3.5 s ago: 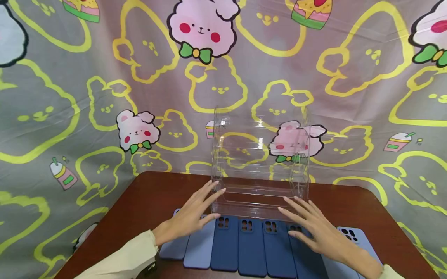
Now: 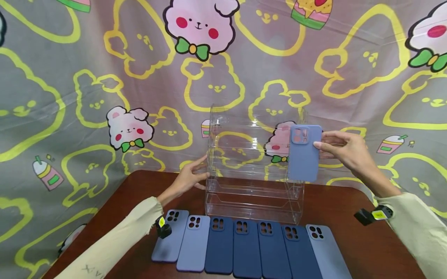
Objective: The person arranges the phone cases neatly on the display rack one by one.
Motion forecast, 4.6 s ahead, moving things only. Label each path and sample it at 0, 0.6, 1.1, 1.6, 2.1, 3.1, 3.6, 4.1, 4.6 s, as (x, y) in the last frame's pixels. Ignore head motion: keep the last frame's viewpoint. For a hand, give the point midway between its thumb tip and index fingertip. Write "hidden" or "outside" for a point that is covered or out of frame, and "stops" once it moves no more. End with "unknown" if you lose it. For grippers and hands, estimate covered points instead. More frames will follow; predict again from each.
light blue phone case: (305, 153) (256, 116) (230, 119) (223, 123) stops
right hand: (318, 140) (267, 107) (239, 110) (232, 116) (235, 121) (263, 139) (295, 156) (319, 182) (321, 217)

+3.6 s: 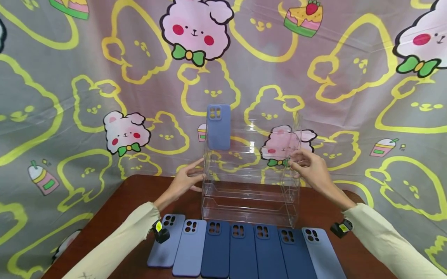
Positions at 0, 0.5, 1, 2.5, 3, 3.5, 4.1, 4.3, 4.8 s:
light blue phone case: (323, 255) (323, 255) (323, 255) hidden (328, 253) (330, 237) (327, 192) (321, 181) (312, 156)
right hand: (289, 159) (314, 185) (316, 220) unknown

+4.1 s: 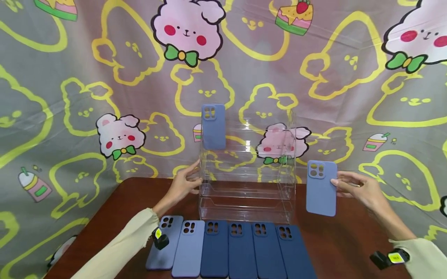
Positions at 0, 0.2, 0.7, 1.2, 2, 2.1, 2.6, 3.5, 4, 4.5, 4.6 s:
light blue phone case: (322, 188) (316, 177) (307, 153) (300, 130) (287, 113) (287, 111) (277, 121) (274, 127) stops
right hand: (333, 178) (328, 167) (322, 144) (314, 121) (299, 105) (299, 103) (289, 111) (285, 119) (287, 122) (292, 129) (294, 133)

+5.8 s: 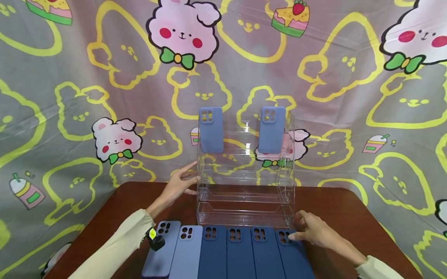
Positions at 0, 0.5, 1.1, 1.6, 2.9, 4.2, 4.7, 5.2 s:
dark blue phone case: (293, 257) (293, 256) (295, 255) (298, 255) (303, 223) (253, 150) (234, 145) (217, 152)
right hand: (292, 228) (290, 240) (291, 242) (299, 237) (308, 196) (264, 132) (244, 128) (226, 135)

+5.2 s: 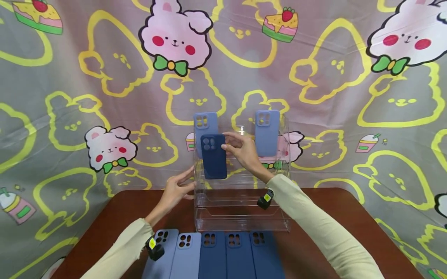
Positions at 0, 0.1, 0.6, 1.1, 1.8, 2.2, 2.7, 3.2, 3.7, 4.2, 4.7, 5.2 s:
dark blue phone case: (265, 259) (265, 259) (265, 259) (265, 259) (265, 259) (265, 259) (265, 259) (265, 259) (267, 260) (267, 263) (275, 267) (279, 260)
right hand: (222, 139) (220, 140) (216, 142) (217, 144) (228, 153) (239, 162) (250, 178) (257, 214) (258, 238) (264, 253) (269, 256) (279, 242)

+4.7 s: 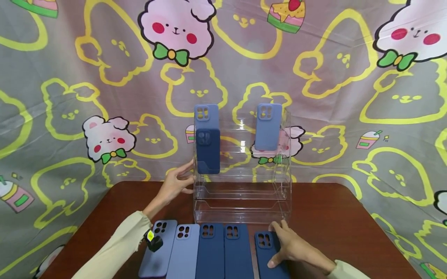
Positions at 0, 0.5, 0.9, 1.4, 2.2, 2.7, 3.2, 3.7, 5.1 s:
dark blue phone case: (272, 259) (276, 252) (275, 256) (275, 243) (272, 169) (270, 142) (271, 145) (269, 151) (268, 151)
right hand: (267, 248) (276, 235) (276, 236) (276, 212) (281, 147) (281, 123) (280, 127) (279, 133) (269, 188)

